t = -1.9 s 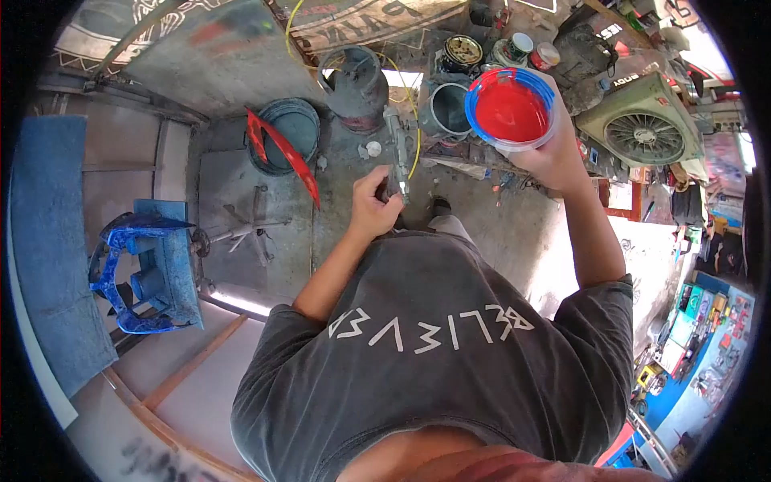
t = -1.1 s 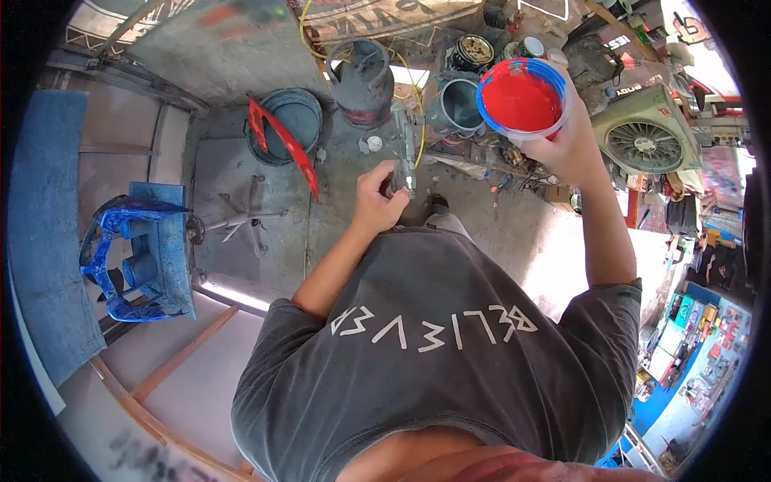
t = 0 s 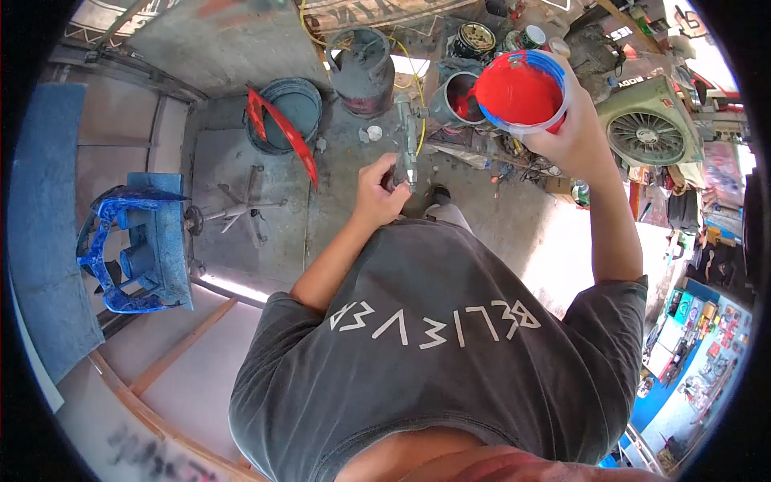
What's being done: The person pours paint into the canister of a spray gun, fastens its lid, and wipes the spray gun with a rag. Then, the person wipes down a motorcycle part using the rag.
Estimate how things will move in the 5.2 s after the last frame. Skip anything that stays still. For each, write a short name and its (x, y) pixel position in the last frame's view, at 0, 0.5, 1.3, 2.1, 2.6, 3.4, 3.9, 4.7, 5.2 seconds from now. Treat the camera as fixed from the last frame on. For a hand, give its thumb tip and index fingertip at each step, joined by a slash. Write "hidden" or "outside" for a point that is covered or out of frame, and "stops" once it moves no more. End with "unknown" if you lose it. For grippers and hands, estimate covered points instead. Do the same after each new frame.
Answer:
blue-rimmed plastic cup of red paint: (523, 93) (526, 86) (540, 65) (545, 70) (544, 67) (550, 64) (549, 73) (540, 77) (533, 75)
right hand: (517, 125)/(527, 60) (520, 120)/(532, 48) (536, 104)/(547, 26) (542, 113)/(549, 31) (547, 109)/(549, 27) (555, 110)/(551, 18) (548, 113)/(554, 28) (540, 123)/(542, 34) (532, 120)/(537, 34)

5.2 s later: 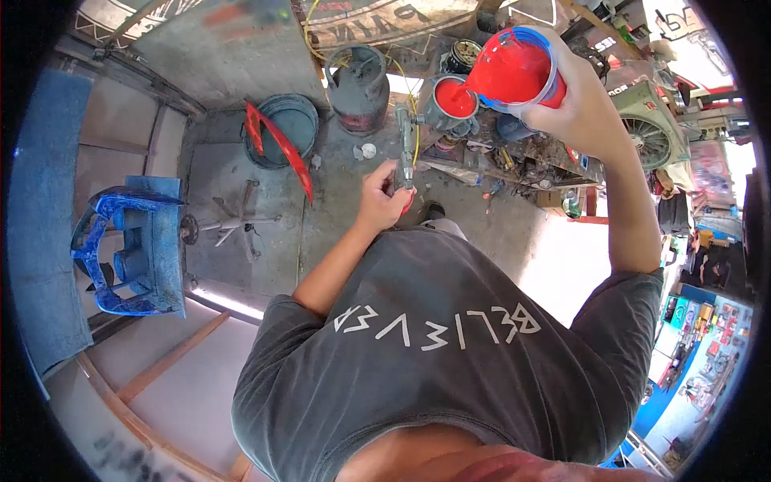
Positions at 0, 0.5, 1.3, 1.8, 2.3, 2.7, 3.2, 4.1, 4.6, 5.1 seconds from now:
metal spray gun with canister: (406, 136) (408, 136) (412, 136) (418, 129) (438, 116) (440, 119) (431, 123) (449, 104) (473, 96) (480, 101)
blue-rimmed plastic cup of red paint: (517, 70) (517, 73) (524, 77) (550, 104) (532, 114) (521, 106) (511, 106) (528, 106) stops
left hand: (406, 188)/(409, 172) (409, 188)/(413, 171) (410, 187)/(416, 169) (422, 175)/(424, 160) (455, 157)/(454, 143) (471, 157)/(465, 143) (467, 153)/(460, 136) (477, 141)/(473, 128) (492, 136)/(489, 125) (496, 141)/(495, 128)
right hand: (518, 108)/(519, 36) (516, 108)/(516, 40) (517, 105)/(520, 48) (525, 127)/(539, 94) (500, 126)/(519, 113) (491, 116)/(511, 111) (483, 116)/(504, 112) (526, 133)/(532, 128) (529, 120)/(531, 109) (530, 119)/(535, 111)

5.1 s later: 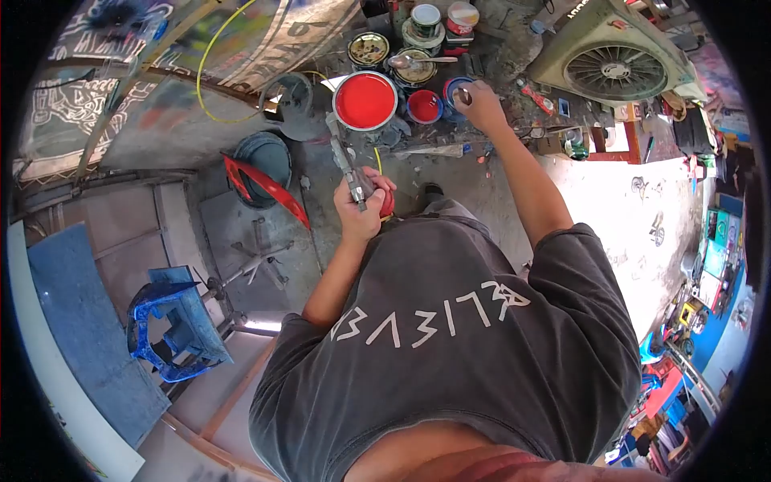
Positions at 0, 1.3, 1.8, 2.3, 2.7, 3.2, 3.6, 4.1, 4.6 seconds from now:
metal spray gun with canister: (343, 152) (369, 144) (370, 142) (362, 147) (357, 153) (350, 157) (349, 156) (350, 155) (338, 152)
round metal canister lid: (463, 94) (504, 83) (456, 67) (392, 98) (376, 111) (366, 119) (361, 120) (366, 121) (348, 103)
left hand: (378, 190)/(373, 174) (398, 186)/(395, 166) (396, 185)/(393, 171) (388, 195)/(384, 178) (384, 198)/(381, 184) (379, 203)/(374, 188) (379, 203)/(373, 189) (377, 204)/(373, 189) (368, 198)/(362, 182)
right hand: (458, 101)/(462, 87) (498, 87)/(499, 67) (472, 93)/(462, 51) (400, 127)/(391, 81) (383, 141)/(375, 101) (372, 150)/(356, 115) (363, 153)/(352, 119) (366, 152)/(347, 119) (342, 115)/(331, 81)

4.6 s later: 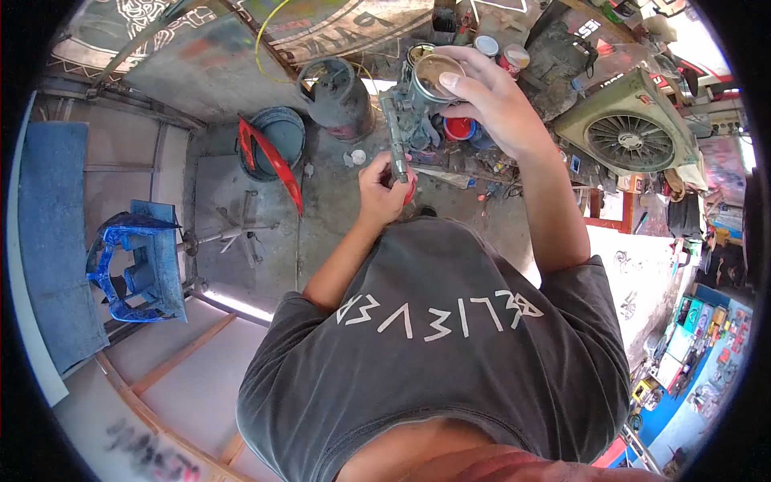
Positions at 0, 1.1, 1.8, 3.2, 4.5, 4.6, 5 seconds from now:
metal spray gun with canister: (395, 124) (400, 130) (390, 131) (354, 142) (310, 139) (308, 135) (306, 127)
round metal canister lid: (438, 77) (438, 89) (424, 84) (375, 95) (342, 99) (338, 95) (332, 84)
gray-blue rag: (416, 119) (416, 119) (416, 119) (416, 119) (416, 119) (416, 119) (406, 103)
left hand: (407, 174)/(407, 158) (402, 182)/(402, 169) (397, 183)/(398, 168) (366, 190)/(364, 174) (323, 181)/(323, 167) (324, 176)/(324, 163) (324, 164)/(322, 150)
right hand: (446, 77)/(434, 54) (428, 75)/(417, 72) (434, 68)/(420, 72) (371, 86)/(368, 78) (398, 142)/(411, 125) (402, 145)/(411, 128) (406, 116)/(413, 107)

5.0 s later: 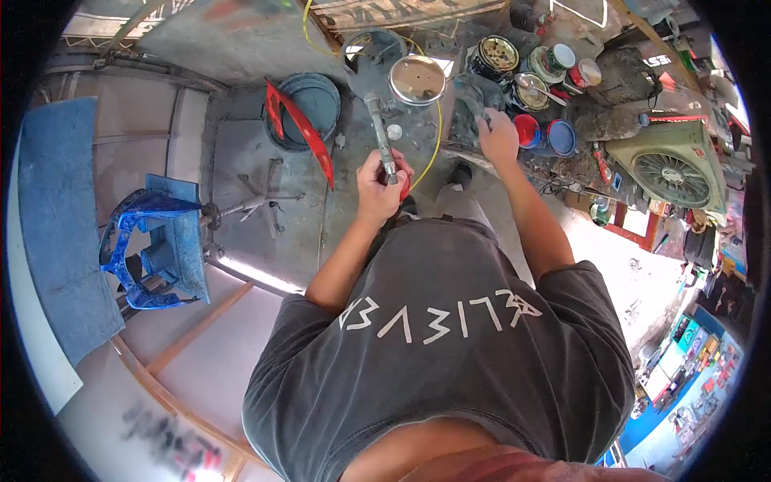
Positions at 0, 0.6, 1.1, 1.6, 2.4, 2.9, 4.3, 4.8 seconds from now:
metal spray gun with canister: (381, 125) (387, 132) (385, 144) (384, 154) (382, 165) stops
round metal canister lid: (417, 80) (428, 84) (421, 96) hidden hidden (423, 107) (433, 123) (436, 120)
gray-blue rag: (478, 104) (497, 106) (464, 128) (421, 195) (400, 199) (423, 196) (436, 185) (414, 147)
left hand: (400, 172)/(399, 156) (403, 181)/(403, 166) (396, 198)/(399, 180) (390, 208)/(389, 195) (389, 213)/(380, 201) (383, 210)/(387, 194) stops
right hand: (479, 119)/(487, 110) (499, 126)/(519, 110) (453, 179)/(441, 162) (415, 175)/(406, 133) (384, 156)/(397, 107) (409, 190)/(405, 121) (370, 152)/(376, 112) (392, 145)/(395, 102)

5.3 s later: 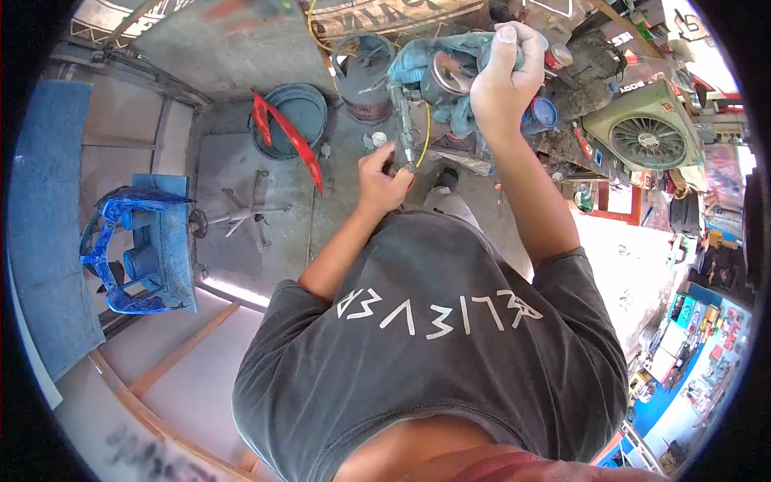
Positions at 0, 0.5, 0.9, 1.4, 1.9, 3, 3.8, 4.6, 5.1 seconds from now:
metal spray gun with canister: (405, 114) (404, 95) (424, 86) (438, 85) (420, 94) (406, 103) (412, 81) (434, 71) (448, 69)
round metal canister lid: (454, 71) (438, 36) (457, 31) (463, 30) (426, 27) (414, 40) (439, 31) (463, 3) (482, 1)
gray-blue rag: (453, 63) (487, 82) (529, 57) (516, 49) (480, 70) (471, 95) (495, 88) stops
left hand: (404, 165)/(407, 147) (423, 144)/(422, 127) (443, 137)/(441, 119) (458, 136)/(455, 118) (453, 138)/(445, 120) (438, 145)/(431, 129) (434, 129)/(427, 112) (449, 135)/(426, 123) (473, 156)/(443, 128)
right hand: (502, 26)/(501, 27) (505, 56)/(515, 43) (517, 4)/outside (547, 28)/(536, 25) (520, 35)/(504, 36) (469, 102)/(470, 85) (462, 130)/(469, 88) (440, 98)/(432, 69) (459, 98)/(450, 70)

